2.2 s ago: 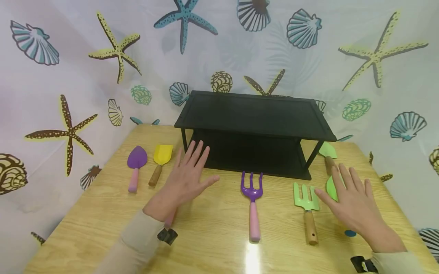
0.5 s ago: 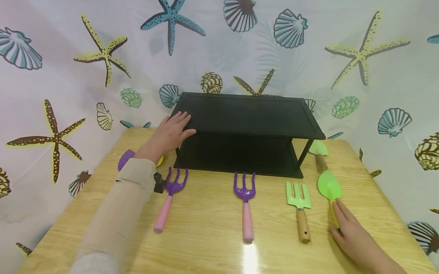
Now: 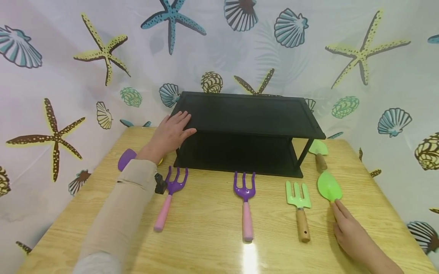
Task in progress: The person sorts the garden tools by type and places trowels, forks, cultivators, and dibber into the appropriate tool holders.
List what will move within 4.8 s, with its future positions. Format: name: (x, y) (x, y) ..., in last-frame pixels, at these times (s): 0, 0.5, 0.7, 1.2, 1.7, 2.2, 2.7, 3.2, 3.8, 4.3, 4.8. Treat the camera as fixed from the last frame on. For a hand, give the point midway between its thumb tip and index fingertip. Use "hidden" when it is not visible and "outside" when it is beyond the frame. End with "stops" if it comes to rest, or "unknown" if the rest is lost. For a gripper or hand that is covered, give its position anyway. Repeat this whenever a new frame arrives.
green trowel with yellow and blue handle: (333, 200) (335, 201) (336, 198) (340, 182) (343, 160) (345, 140) (336, 126) (319, 118) (304, 113) stops
right hand: (329, 209) (334, 209) (334, 206) (337, 191) (341, 167) (340, 148) (330, 133) (313, 125) (297, 121) stops

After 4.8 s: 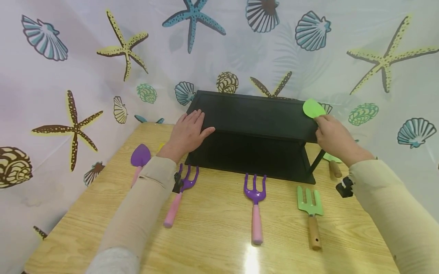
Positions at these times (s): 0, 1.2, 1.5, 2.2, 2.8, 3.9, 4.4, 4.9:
right hand: (312, 124) (344, 128) (343, 142) (325, 161) (323, 165) (322, 172) (324, 170) (328, 171)

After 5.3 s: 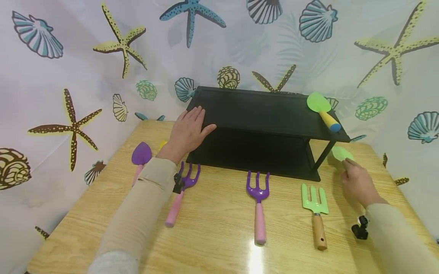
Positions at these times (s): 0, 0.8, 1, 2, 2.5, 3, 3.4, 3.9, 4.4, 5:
pale green trowel with wooden handle: (348, 161) (364, 142) (366, 137) (356, 108) (341, 101) (321, 97) (304, 101) (291, 106) (288, 108) (286, 109)
right hand: (339, 164) (354, 146) (356, 142) (347, 116) (333, 110) (314, 106) (299, 110) (286, 114) (283, 117) (280, 114)

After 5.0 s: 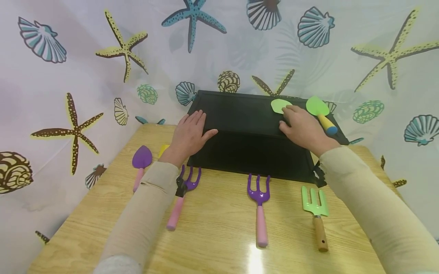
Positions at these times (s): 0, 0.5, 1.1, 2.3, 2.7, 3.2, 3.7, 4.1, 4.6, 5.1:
green garden fork with wooden handle: (317, 216) (317, 216) (317, 216) (317, 216) (317, 216) (318, 215) (318, 213) (320, 212) (324, 207) (322, 196)
right hand: (279, 117) (286, 119) (305, 125) (322, 196) (312, 213) (309, 221) (314, 219) (319, 219) (324, 212) (323, 202)

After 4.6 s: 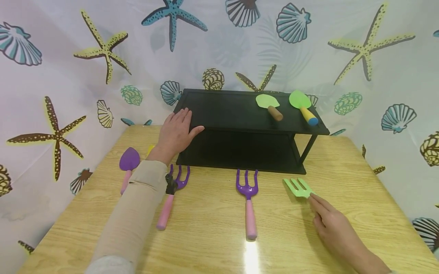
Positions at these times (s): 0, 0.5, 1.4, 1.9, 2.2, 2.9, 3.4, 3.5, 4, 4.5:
green garden fork with wooden handle: (308, 197) (306, 187) (296, 162) (291, 158) (287, 156) (284, 152) stops
right hand: (308, 202) (307, 193) (294, 167) (289, 161) (285, 159) (280, 156) (279, 155) (278, 155) (278, 155) (300, 156)

